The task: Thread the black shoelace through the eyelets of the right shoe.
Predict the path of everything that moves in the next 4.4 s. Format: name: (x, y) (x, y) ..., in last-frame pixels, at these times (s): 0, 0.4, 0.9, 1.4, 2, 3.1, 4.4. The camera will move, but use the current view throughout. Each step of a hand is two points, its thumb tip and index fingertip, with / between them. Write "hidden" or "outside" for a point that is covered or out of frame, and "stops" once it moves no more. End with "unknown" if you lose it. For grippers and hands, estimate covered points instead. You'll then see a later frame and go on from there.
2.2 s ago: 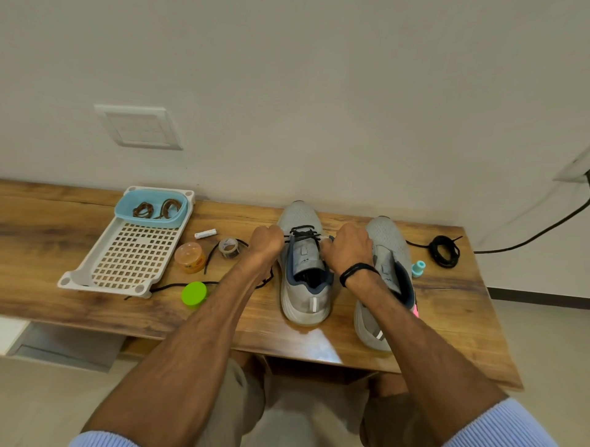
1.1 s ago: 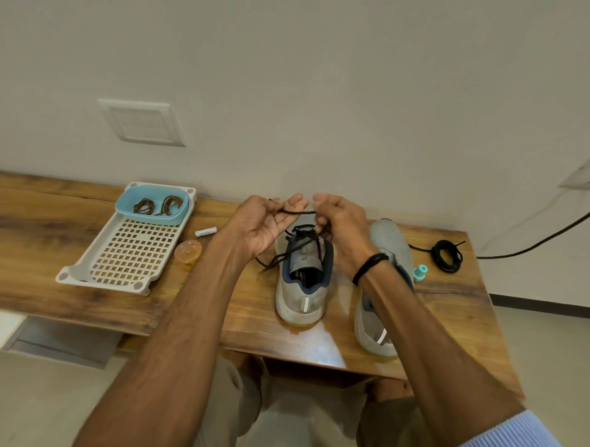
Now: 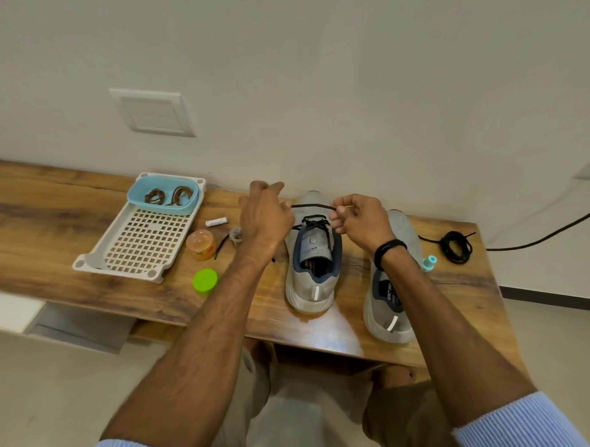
loose black shoelace: (313, 220) (319, 221) (323, 223) (326, 225) (328, 225) (335, 227) (318, 221)
left hand: (294, 201)/(291, 186) (318, 206)/(317, 206) (321, 217)/(319, 219) (323, 227)/(322, 231) (331, 234)/(324, 236) (337, 230)/(333, 242) (330, 249)/(320, 248)
right hand: (338, 207)/(333, 207) (334, 205)/(335, 210) (336, 223)/(344, 240) (346, 229)/(352, 236) (344, 227)/(345, 242) (341, 223)/(338, 227) (339, 232)/(341, 237)

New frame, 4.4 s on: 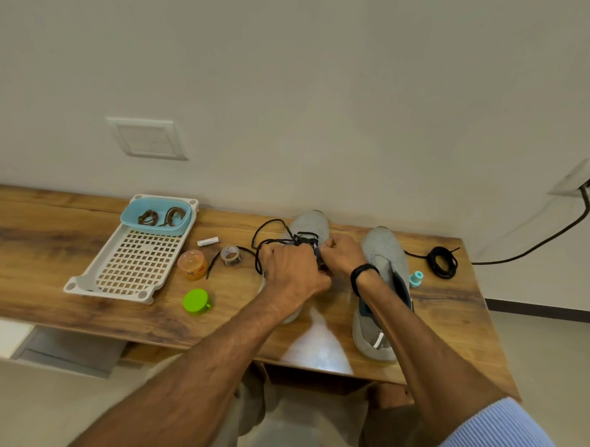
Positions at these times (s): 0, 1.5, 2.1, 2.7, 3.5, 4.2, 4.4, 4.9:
left hand: (317, 267)/(307, 266) (304, 265)/(299, 268) (312, 264)/(304, 267) (290, 250)/(285, 227) (284, 256)/(274, 262) (288, 202)/(289, 225) (301, 203)/(302, 226) (286, 218)/(292, 220)
right hand: (326, 250)/(328, 255) (357, 215)/(351, 228) (327, 230)/(326, 236) (338, 204)/(341, 212) (303, 249)/(318, 253) (349, 210)/(348, 206) (309, 218)/(307, 205) (309, 220)/(307, 223)

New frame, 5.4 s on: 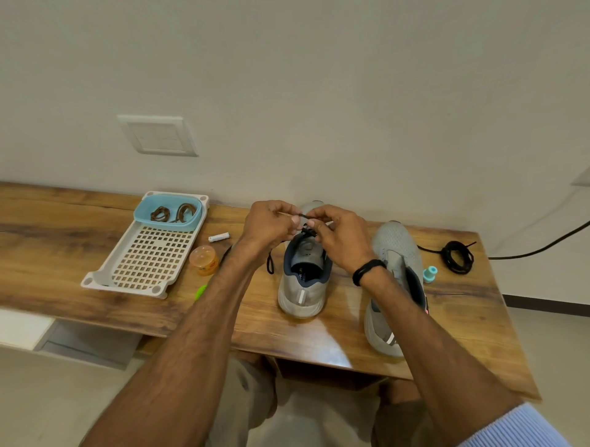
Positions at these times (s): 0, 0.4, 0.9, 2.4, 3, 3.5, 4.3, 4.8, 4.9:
left hand: (298, 220)/(299, 216) (294, 241)/(288, 239) (282, 241)/(283, 241) (283, 245)/(288, 247) (288, 246)/(293, 249) (282, 237)/(281, 240) (284, 240)/(284, 243) (290, 239)/(293, 240) (291, 241)/(294, 243)
right hand: (310, 220)/(307, 216) (307, 233)/(302, 232) (303, 235)/(299, 233) (303, 238)/(307, 248) (308, 240)/(312, 251) (309, 238)/(306, 240) (306, 241)/(306, 251) (301, 239)/(299, 238) (305, 239)/(304, 234)

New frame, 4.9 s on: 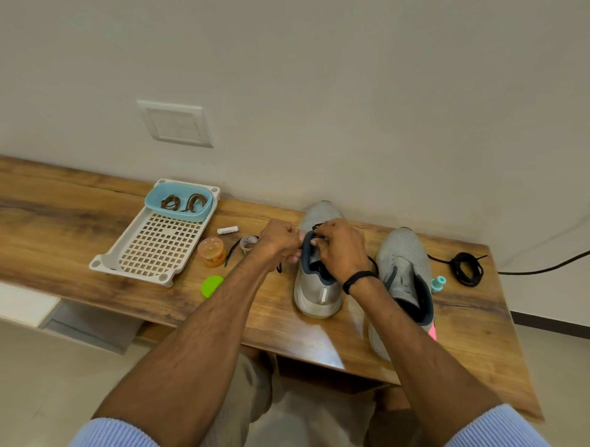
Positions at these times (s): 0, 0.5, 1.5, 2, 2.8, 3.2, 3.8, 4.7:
loose black shoelace: (319, 229) (323, 233) (327, 233) (327, 233) (328, 232) (323, 233) (308, 250) (335, 233)
left hand: (301, 240)/(304, 241) (292, 240)/(297, 242) (309, 237)/(301, 224) (285, 243)/(265, 238) (273, 264)/(265, 268) (303, 252)/(294, 252) (292, 210)/(299, 197) (335, 227)/(334, 225)
right hand: (316, 238)/(314, 234) (306, 250)/(315, 255) (309, 242)/(318, 255) (319, 247)/(323, 260) (318, 248)/(322, 266) (350, 239)/(351, 247) (308, 225)/(303, 227) (343, 235)/(353, 237)

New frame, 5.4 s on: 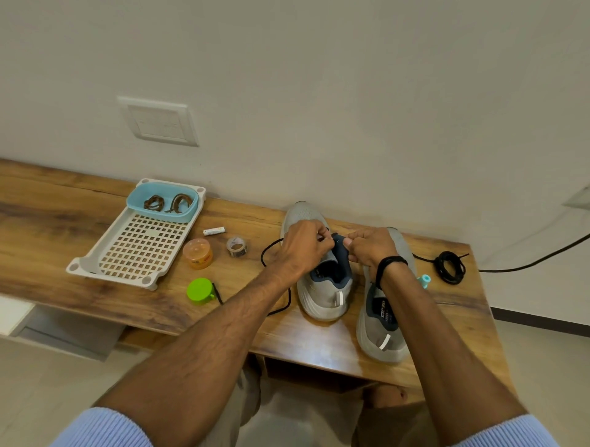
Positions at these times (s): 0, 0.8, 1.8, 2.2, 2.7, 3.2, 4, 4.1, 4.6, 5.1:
loose black shoelace: (324, 234) (325, 236) (321, 232) (320, 231) (314, 229) (310, 226) (316, 227) (315, 226) (321, 234) (309, 235)
left hand: (328, 238)/(328, 240) (328, 237)/(329, 243) (324, 237)/(326, 243) (327, 235)/(326, 246) (326, 239)/(327, 249) (322, 239)/(324, 248) (326, 237)/(325, 241) (325, 238)/(325, 242) (325, 238)/(320, 233) (346, 264)/(323, 267)
right hand: (344, 241)/(342, 244) (341, 240)/(338, 240) (339, 239)/(338, 238) (335, 240)/(334, 237) (341, 246)/(337, 247) (337, 245)/(337, 242) (344, 246)/(344, 253) (343, 245)/(343, 251) (338, 238)/(336, 235) (331, 241)/(332, 248)

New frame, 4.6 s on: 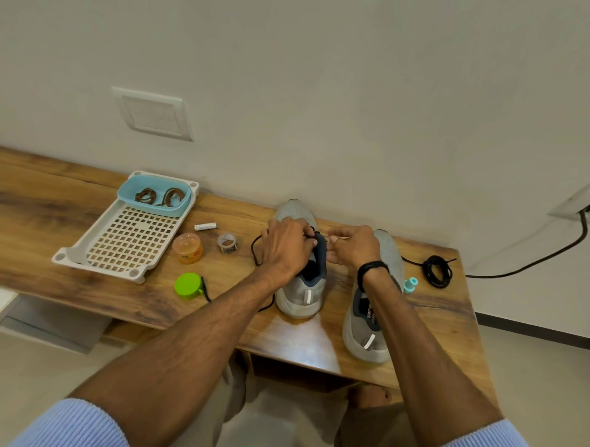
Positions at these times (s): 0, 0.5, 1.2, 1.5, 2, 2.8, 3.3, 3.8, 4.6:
grey sneaker with blue lining: (300, 261) (296, 259) (298, 257) (300, 257) (295, 257) (294, 258) (292, 258) (288, 256) (295, 261)
loose black shoelace: (311, 233) (299, 233) (304, 235) (304, 235) (301, 233) (296, 232) stops
left hand: (315, 238)/(311, 232) (335, 264)/(312, 266) (318, 272)/(308, 279) (321, 270)/(309, 274) (318, 271)/(308, 274) (289, 247)/(277, 235) (282, 251)/(258, 241) (280, 246)/(260, 227) (283, 255)/(271, 235)
right hand: (329, 238)/(326, 235) (321, 241)/(322, 248) (416, 212)/(418, 208) (323, 223)/(332, 242) (380, 214)/(379, 235) (303, 242)/(319, 246) (310, 240)/(319, 253) (291, 238)/(304, 231) (375, 211)/(375, 221)

